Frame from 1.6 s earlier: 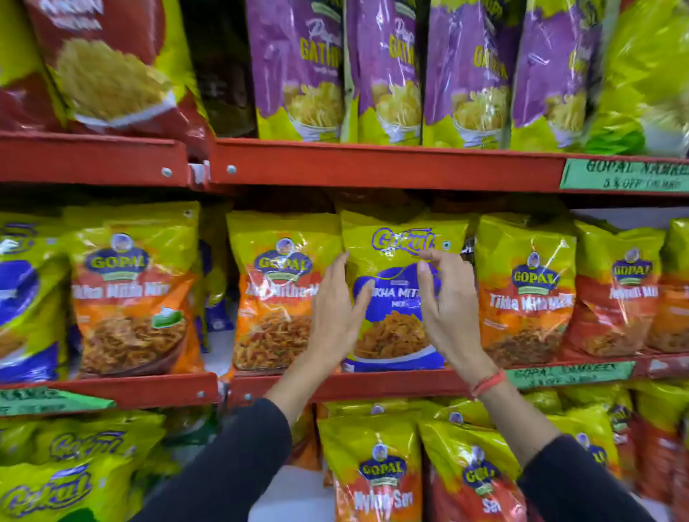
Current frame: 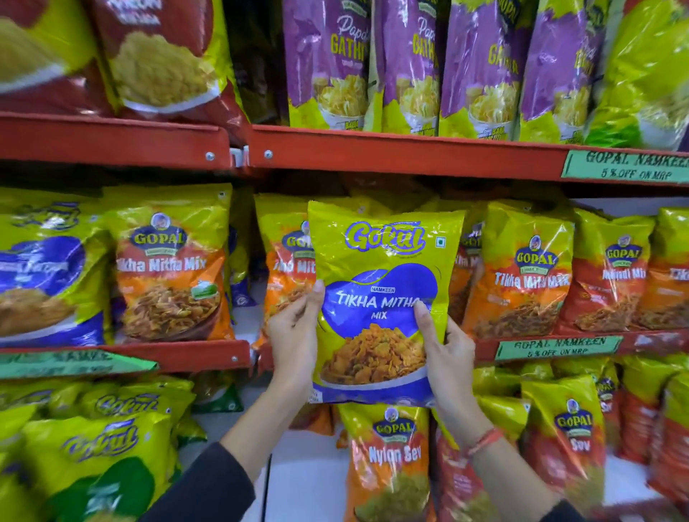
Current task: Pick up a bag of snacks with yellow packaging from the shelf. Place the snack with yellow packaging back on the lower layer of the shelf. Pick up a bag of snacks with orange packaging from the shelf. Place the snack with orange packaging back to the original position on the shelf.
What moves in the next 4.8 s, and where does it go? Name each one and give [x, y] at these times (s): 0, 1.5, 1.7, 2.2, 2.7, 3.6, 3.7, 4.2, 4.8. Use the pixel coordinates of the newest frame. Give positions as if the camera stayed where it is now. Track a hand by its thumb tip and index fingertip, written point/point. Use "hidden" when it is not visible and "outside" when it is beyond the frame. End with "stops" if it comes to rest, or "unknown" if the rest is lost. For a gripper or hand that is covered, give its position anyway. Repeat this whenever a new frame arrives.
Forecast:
yellow and blue Gokul Tikha Mitha Mix bag: [379, 303] [276, 475] [279, 450] stops
orange Gopal Tikha Mitha Mix bag: [169, 267] [169, 267] [169, 267] [169, 267] [167, 256] [304, 268] [348, 255] [413, 260] [417, 269]
left hand: [321, 283]/[326, 301] [231, 454]/[240, 455] [220, 411]/[236, 412] [141, 284]/[124, 273] [138, 286]/[131, 272] [279, 287]/[275, 281] [326, 273]/[317, 267] [402, 265]/[392, 264] [405, 274]/[372, 257]
right hand: [420, 306]/[408, 315] [293, 436]/[309, 440] [249, 387]/[244, 386] [195, 283]/[218, 260] [178, 307]/[198, 277] [337, 303]/[340, 287] [380, 278]/[382, 269] [444, 276]/[464, 248] [442, 287]/[454, 262]

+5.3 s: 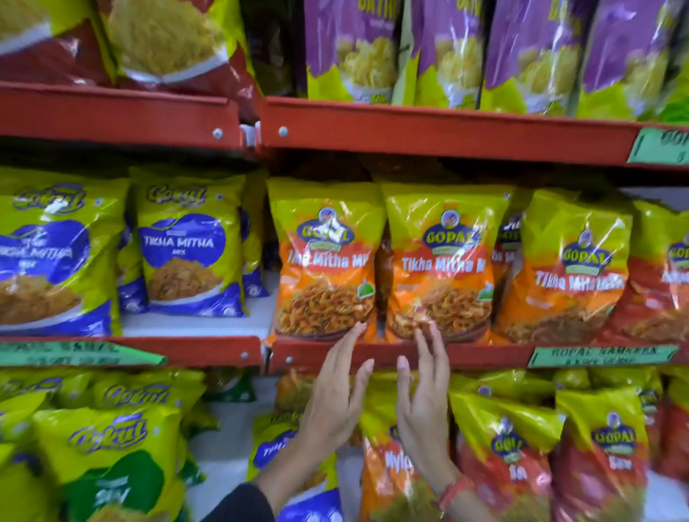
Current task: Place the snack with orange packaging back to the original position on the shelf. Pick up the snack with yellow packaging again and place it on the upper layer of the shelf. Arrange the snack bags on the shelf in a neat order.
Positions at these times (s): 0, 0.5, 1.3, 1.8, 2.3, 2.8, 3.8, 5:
yellow and blue Gokul Tikha Mitha Mix bag: [293, 465] [288, 477] outside outside [164, 318] [177, 261] [177, 264] [189, 260]
left hand: [371, 359]/[363, 323] [261, 450]/[251, 445] [207, 499]/outside outside [115, 312]/[130, 319] [143, 266]/[146, 253] [180, 280]/[155, 235] [389, 271]/[385, 235]
right hand: [404, 358]/[416, 327] [308, 447]/[325, 446] outside outside [165, 365]/[189, 330] [183, 299]/[207, 265] [190, 278]/[206, 235] [448, 286]/[460, 253]

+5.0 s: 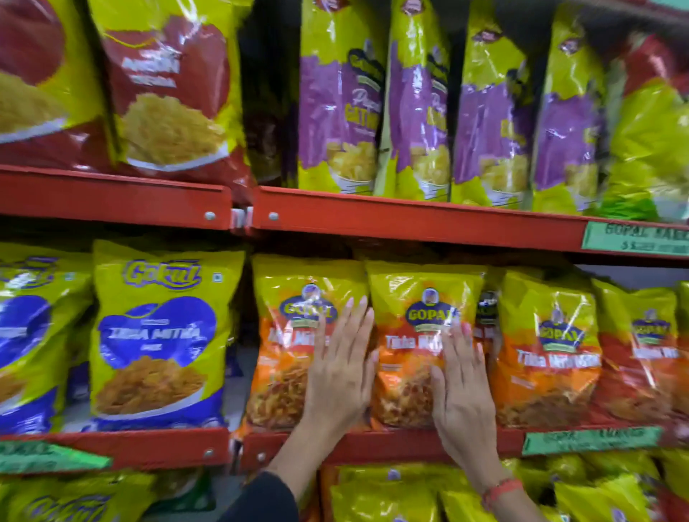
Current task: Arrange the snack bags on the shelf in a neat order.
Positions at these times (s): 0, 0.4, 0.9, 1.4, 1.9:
orange Gopal Tikha Mitha Mix bag: [422, 344] [426, 341] [428, 345] [455, 350] [436, 345]
left hand: [375, 350]/[371, 312] [425, 358]/[406, 313] [378, 264]/[367, 267] [386, 263]/[391, 258] [433, 362]/[421, 317]
right hand: [435, 366]/[444, 330] [431, 366]/[448, 325] [476, 279]/[481, 276] [530, 275]/[535, 274] [446, 364]/[465, 323]

